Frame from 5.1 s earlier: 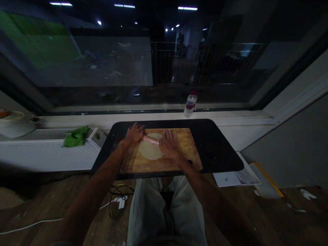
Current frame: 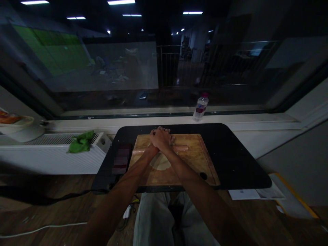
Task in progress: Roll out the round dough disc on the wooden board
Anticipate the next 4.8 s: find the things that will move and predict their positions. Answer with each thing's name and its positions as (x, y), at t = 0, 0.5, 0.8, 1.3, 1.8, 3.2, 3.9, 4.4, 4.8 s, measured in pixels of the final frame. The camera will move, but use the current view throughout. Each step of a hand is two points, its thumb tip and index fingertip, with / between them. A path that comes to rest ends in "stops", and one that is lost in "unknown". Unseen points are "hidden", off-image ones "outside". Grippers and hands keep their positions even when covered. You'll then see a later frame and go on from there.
wooden rolling pin with red label: (160, 150) (160, 155) (160, 159) (160, 159) (161, 153) (162, 155) (162, 165) (162, 164) (163, 153)

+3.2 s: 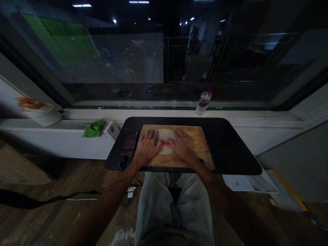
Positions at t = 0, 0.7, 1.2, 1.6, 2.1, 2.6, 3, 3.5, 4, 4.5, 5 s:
wooden rolling pin with red label: (165, 143) (165, 152) (165, 151) (166, 142) (165, 136) (166, 142) (165, 150) (165, 150) (165, 140) (164, 134) (165, 139)
left hand: (160, 140)/(158, 132) (157, 156)/(161, 146) (158, 154)/(161, 144) (160, 136)/(159, 129) (161, 122)/(160, 120) (158, 136)/(157, 130) (158, 149)/(158, 142) (160, 154)/(159, 142) (161, 136)/(160, 127) (161, 119)/(159, 117) (158, 134)/(157, 132)
right hand: (169, 138)/(174, 131) (171, 154)/(174, 144) (172, 152)/(173, 142) (172, 136)/(174, 128) (170, 121)/(174, 119) (173, 136)/(174, 129) (174, 149)/(173, 141) (174, 153)/(172, 142) (172, 132)/(172, 124) (172, 117)/(172, 115) (171, 133)/(172, 127)

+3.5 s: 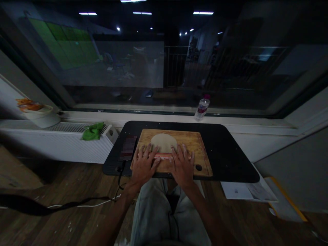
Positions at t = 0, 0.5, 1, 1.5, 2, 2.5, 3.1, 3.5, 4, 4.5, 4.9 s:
wooden rolling pin with red label: (163, 156) (164, 145) (162, 139) (163, 144) (163, 148) (178, 134) (182, 132) (180, 132) (179, 134) stops
round dough disc: (163, 145) (163, 145) (163, 145) (163, 145) (163, 145) (166, 145) (168, 143) (167, 148) (165, 151) stops
left hand: (158, 159)/(157, 147) (160, 140)/(159, 132) (160, 124)/(158, 122) (157, 139)/(156, 136) (150, 146)/(148, 137) (173, 152)/(162, 139) (176, 142)/(168, 134) (178, 150)/(176, 139) (177, 154)/(178, 141) stops
right hand: (172, 158)/(171, 148) (170, 137)/(171, 129) (171, 123)/(171, 120) (170, 138)/(170, 132) (176, 152)/(173, 145) (187, 146)/(188, 140) (189, 146)/(190, 140) (189, 146)/(189, 140) stops

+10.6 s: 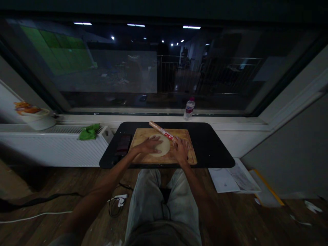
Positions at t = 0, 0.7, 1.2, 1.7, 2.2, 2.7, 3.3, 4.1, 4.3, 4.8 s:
wooden rolling pin with red label: (167, 134) (166, 135) (159, 144) (159, 146) (158, 149) (161, 146) (160, 150) (170, 137) (162, 141) (158, 145)
left hand: (161, 153)/(163, 142) (155, 151)/(157, 144) (149, 138)/(152, 134) (151, 138)/(153, 132) (150, 138)/(152, 130) (151, 137)/(151, 130) (151, 145)/(151, 137) (150, 148)/(147, 135) (143, 139)/(139, 130) (148, 140)/(151, 133)
right hand: (175, 142)/(175, 137) (174, 143)/(174, 137) (171, 142)/(169, 142) (169, 142)/(170, 136) (165, 152)/(171, 144) (168, 138)/(169, 131) (166, 152)/(164, 145) (179, 142)/(178, 138) (174, 144)/(171, 140) (166, 140)/(165, 134)

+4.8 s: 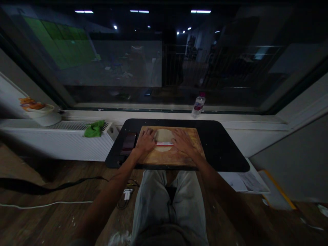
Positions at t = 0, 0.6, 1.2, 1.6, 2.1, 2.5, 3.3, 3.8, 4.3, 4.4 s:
wooden rolling pin with red label: (164, 144) (165, 148) (166, 153) (164, 145) (165, 151) (165, 149) (159, 147) stops
left hand: (153, 139)/(156, 131) (154, 145)/(154, 136) (156, 152)/(154, 141) (155, 136)/(153, 128) (155, 148)/(155, 138) (157, 142)/(156, 133) (155, 134)/(157, 127) (157, 132)/(160, 124) (160, 130)/(163, 123) (157, 133)/(161, 125)
right hand: (173, 139)/(171, 133) (174, 142)/(174, 134) (176, 148)/(176, 138) (171, 135)/(172, 126) (174, 146)/(175, 137) (174, 142)/(174, 133) (166, 145)/(170, 136) (167, 144)/(169, 135) (166, 143)/(170, 135) (164, 145)/(168, 137)

